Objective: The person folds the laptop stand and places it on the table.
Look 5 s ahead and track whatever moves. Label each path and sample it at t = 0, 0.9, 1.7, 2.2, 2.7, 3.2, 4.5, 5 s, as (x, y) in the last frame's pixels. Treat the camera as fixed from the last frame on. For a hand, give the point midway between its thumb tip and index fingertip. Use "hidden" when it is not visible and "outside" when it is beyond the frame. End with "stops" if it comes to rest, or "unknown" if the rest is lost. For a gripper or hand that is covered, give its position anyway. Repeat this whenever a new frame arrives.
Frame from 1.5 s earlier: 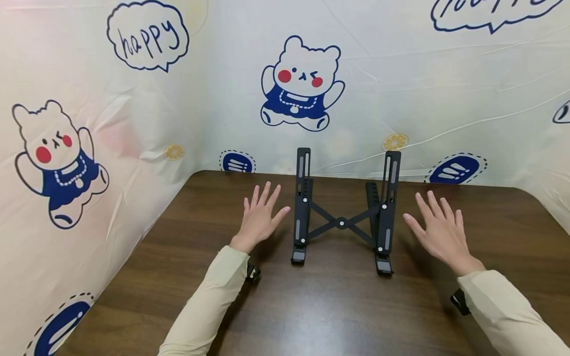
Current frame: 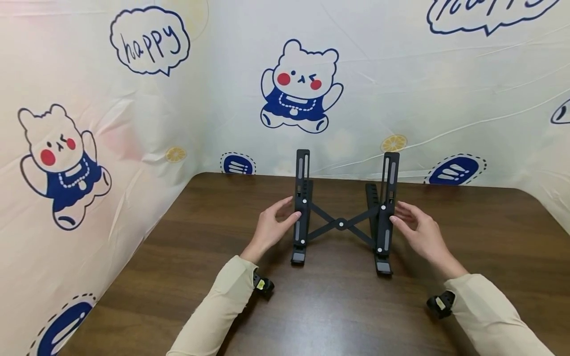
black folding laptop stand: (341, 224) (341, 225) (341, 223) (343, 216) (342, 211) stops
left hand: (288, 206) (289, 216) (292, 215) (298, 216) (306, 217) (309, 219) (323, 223) (326, 224)
right hand: (387, 210) (383, 220) (380, 221) (374, 223) (365, 223) (358, 224) (347, 226) (343, 226)

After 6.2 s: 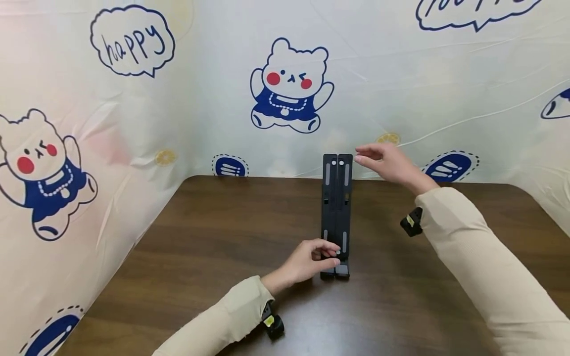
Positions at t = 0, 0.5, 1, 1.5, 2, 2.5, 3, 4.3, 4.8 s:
left hand: (331, 257) (335, 276) (333, 278) (328, 278) (311, 277) (295, 268) (285, 257) (288, 248) (288, 238)
right hand: (348, 154) (329, 155) (327, 155) (333, 157) (344, 162) (350, 166) (353, 169) (355, 172) (362, 173)

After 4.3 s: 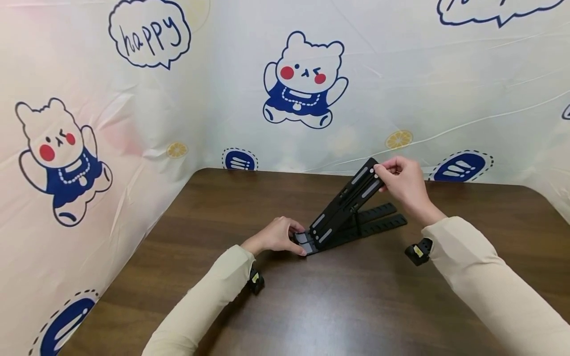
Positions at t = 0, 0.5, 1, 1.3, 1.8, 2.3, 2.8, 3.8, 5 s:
left hand: (297, 243) (297, 233) (299, 227) (299, 227) (299, 227) (299, 227) (299, 227) (296, 209) (309, 198)
right hand: (368, 169) (375, 171) (380, 172) (379, 171) (380, 170) (388, 199) (394, 227) (396, 244) (393, 277)

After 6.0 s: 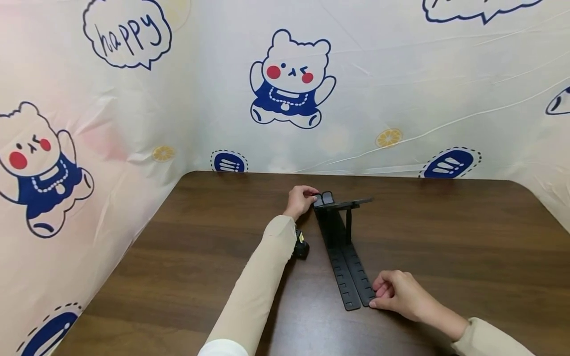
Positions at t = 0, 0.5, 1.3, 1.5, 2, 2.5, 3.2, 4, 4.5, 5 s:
black folding laptop stand: (338, 227) (336, 228) (334, 230) (334, 230) (334, 230) (334, 229) (333, 227) (333, 220) stops
left hand: (310, 196) (313, 195) (315, 194) (309, 191) (307, 215) (314, 221) (316, 214) (316, 205) (313, 202) (314, 197)
right hand: (364, 299) (355, 303) (346, 303) (346, 288) (342, 233) (339, 225) (340, 222) (337, 213) (338, 206) (337, 202)

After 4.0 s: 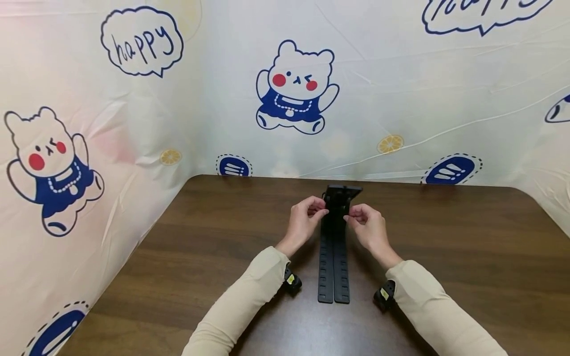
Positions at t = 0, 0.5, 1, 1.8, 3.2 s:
black folding laptop stand: (336, 222) (335, 222) (334, 220) (333, 226) (336, 235)
left hand: (319, 208) (316, 205) (317, 200) (315, 206) (316, 232)
right hand: (340, 216) (340, 209) (340, 205) (341, 208) (342, 233)

